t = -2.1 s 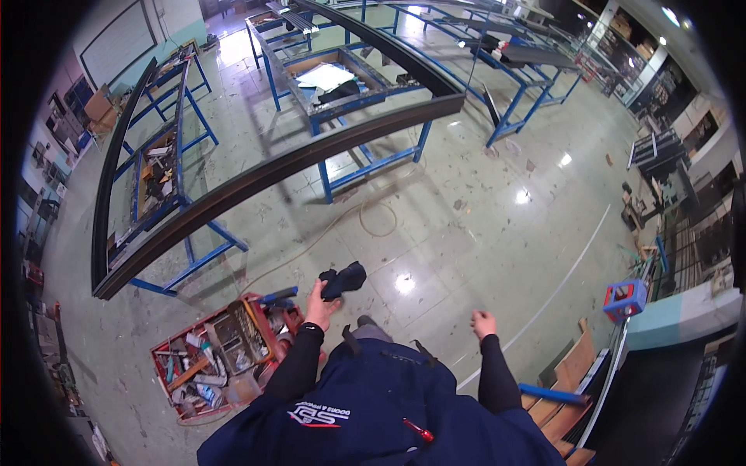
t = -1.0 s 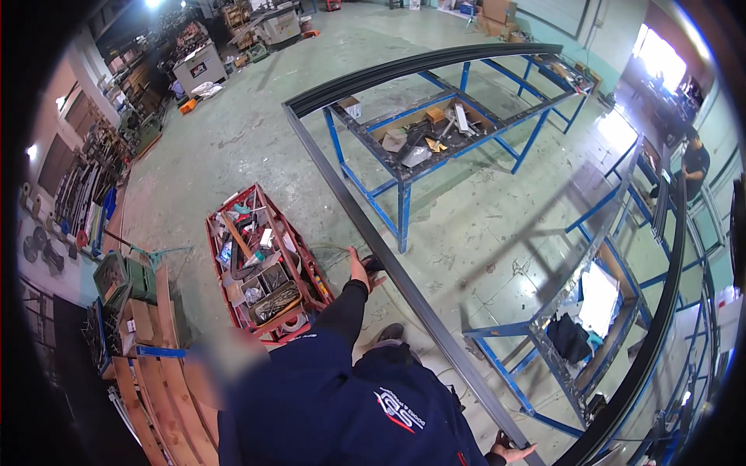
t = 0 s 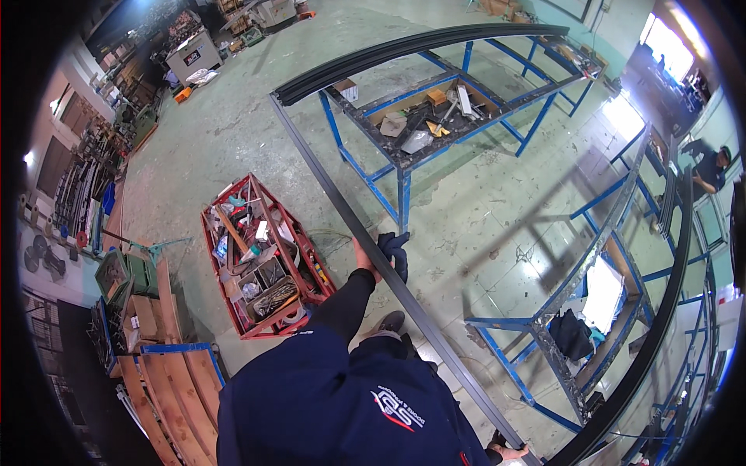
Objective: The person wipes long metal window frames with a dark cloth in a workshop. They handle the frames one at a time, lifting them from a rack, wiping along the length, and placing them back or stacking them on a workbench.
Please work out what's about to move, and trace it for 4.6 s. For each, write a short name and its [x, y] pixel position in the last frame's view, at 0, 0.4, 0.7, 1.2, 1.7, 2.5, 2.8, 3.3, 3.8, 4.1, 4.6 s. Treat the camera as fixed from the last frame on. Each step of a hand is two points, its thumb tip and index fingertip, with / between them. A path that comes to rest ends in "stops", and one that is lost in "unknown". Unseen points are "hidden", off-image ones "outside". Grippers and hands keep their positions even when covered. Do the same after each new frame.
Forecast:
dark cloth: [394, 250] [391, 251] [407, 248] [397, 249] hidden hidden hidden hidden [389, 267] [406, 270] [401, 277]
long black grooved metal frame profile: [396, 285] [446, 351] [451, 356] [447, 362] [434, 359] [459, 382] [462, 378] [456, 373] [442, 361] [399, 303] [449, 395]
left hand: [351, 235]/[385, 238] [353, 221]/[374, 227] [363, 215]/[380, 221] [357, 219]/[375, 225] unknown
right hand: [530, 447]/[528, 440] [519, 433]/[518, 431] [520, 441]/[515, 441] [515, 442]/[510, 442] [507, 449]/[502, 446] [511, 442]/[507, 442] [515, 438]/[509, 439] [515, 443]/[509, 442] [525, 442]/[521, 438] outside/[513, 453] [506, 462]/[500, 461]

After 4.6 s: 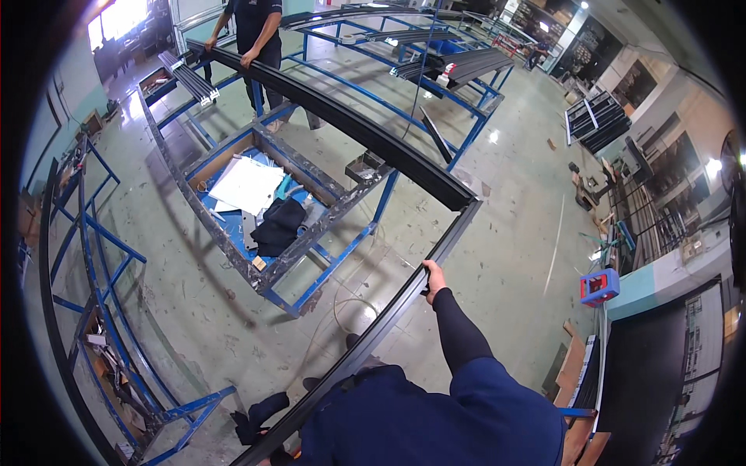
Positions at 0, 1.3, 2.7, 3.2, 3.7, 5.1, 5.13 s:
dark cloth: [259, 417] [268, 425] [268, 349] [217, 303] [154, 239] [140, 107] [144, 105]
long black grooved metal frame profile: [350, 362] [348, 382] [306, 373] [216, 334] [145, 265] [128, 104] [131, 102]
small silver corner bracket: hidden hidden [529, 220] [510, 264] [404, 338] hidden hidden
small silver corner bracket: hidden hidden [518, 221] [504, 262] [436, 320] hidden hidden
left hand: [231, 410]/[235, 396] [242, 431]/[244, 417] [257, 378]/[255, 367] [191, 303]/[199, 286] [146, 232]/[158, 223] [141, 106]/[144, 104] [143, 105]/[145, 102]
right hand: [425, 260]/[426, 264] [434, 264]/[447, 263] [493, 256]/[493, 254] [478, 286]/[478, 285] [425, 326]/[426, 325] [178, 165]/[182, 167] [178, 162]/[182, 164]

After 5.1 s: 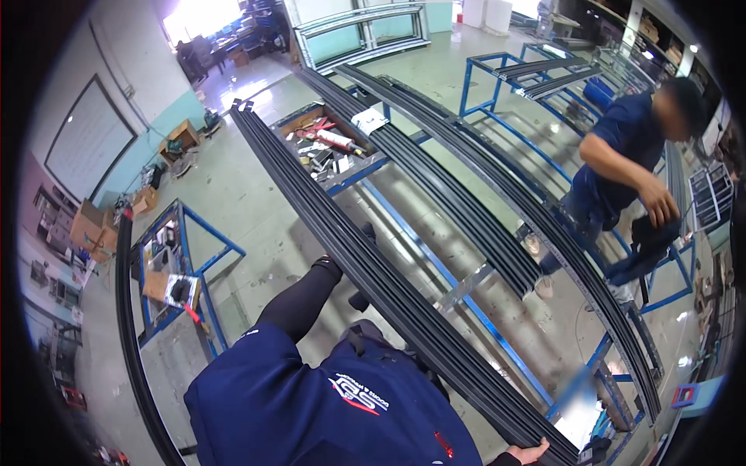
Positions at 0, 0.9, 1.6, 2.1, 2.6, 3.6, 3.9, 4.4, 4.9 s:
dark cloth: [367, 234] [328, 242] [281, 220] [293, 169] [389, 227] [443, 290] stops
long black grooved metal frame profile: [371, 271] [352, 194] [369, 205] [405, 234] [428, 258] [459, 299] [461, 300] [464, 305] [460, 306]
small silver corner bracket: hidden hidden hidden hidden hidden [542, 419] [550, 443] [569, 431] [569, 431]
left hand: [362, 229]/[369, 228] [352, 184]/[360, 188] [240, 190]/[246, 198] [296, 134]/[294, 148] [413, 207]/[405, 214] [465, 319]/[467, 310] stops
right hand: [544, 441]/[545, 438] [490, 389]/[494, 386] [493, 361]/[492, 357] [492, 358]/[488, 364] [454, 364]/[457, 371] [536, 421]/[534, 427] [553, 446]/[550, 451] [551, 401]/[551, 408] [556, 411]/[552, 417]

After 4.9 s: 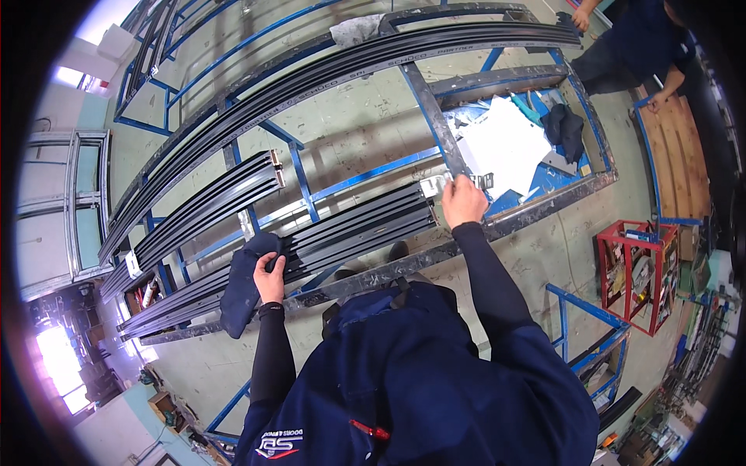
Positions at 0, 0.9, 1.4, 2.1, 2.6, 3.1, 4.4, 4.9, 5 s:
dark cloth: [244, 282] [361, 194] [372, 162] [489, 127] [457, 171] [456, 172] [454, 170] [466, 171] [466, 170]
long black grooved metal frame profile: [266, 266] [223, 293] [223, 293] [258, 270] [262, 273] [245, 281] [277, 264] [244, 289] [245, 293]
small silver corner bracket: [434, 185] [482, 162] stops
left hand: [282, 257]/[276, 255] [363, 204]/[361, 192] [345, 166]/[334, 151] [367, 190]/[345, 174] [362, 224]/[334, 230] [364, 226]/[337, 233] [361, 223]/[336, 226] [366, 225]/[343, 234] [367, 225]/[343, 235]
right hand: [450, 181]/[457, 188] [368, 210]/[371, 193] [381, 194]/[396, 184] [518, 141]/[517, 143] [417, 200]/[416, 196] [420, 192]/[421, 188] [422, 186]/[432, 184] [444, 180]/[453, 182] [445, 178]/[452, 181]

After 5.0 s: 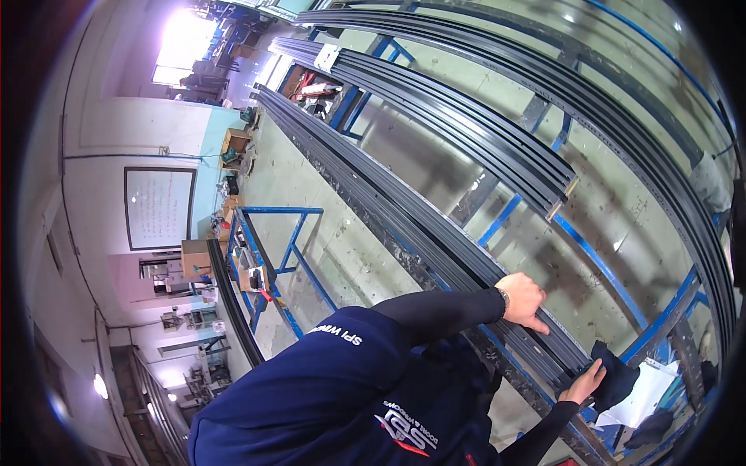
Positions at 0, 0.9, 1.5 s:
dark cloth: [612, 375] [594, 364] [592, 363]
left hand: [543, 331]/[524, 302] [507, 285]/[489, 255] [505, 283]/[488, 254]
right hand: [603, 360]/[601, 360] [573, 349]/[568, 343] [552, 340]/[554, 344]

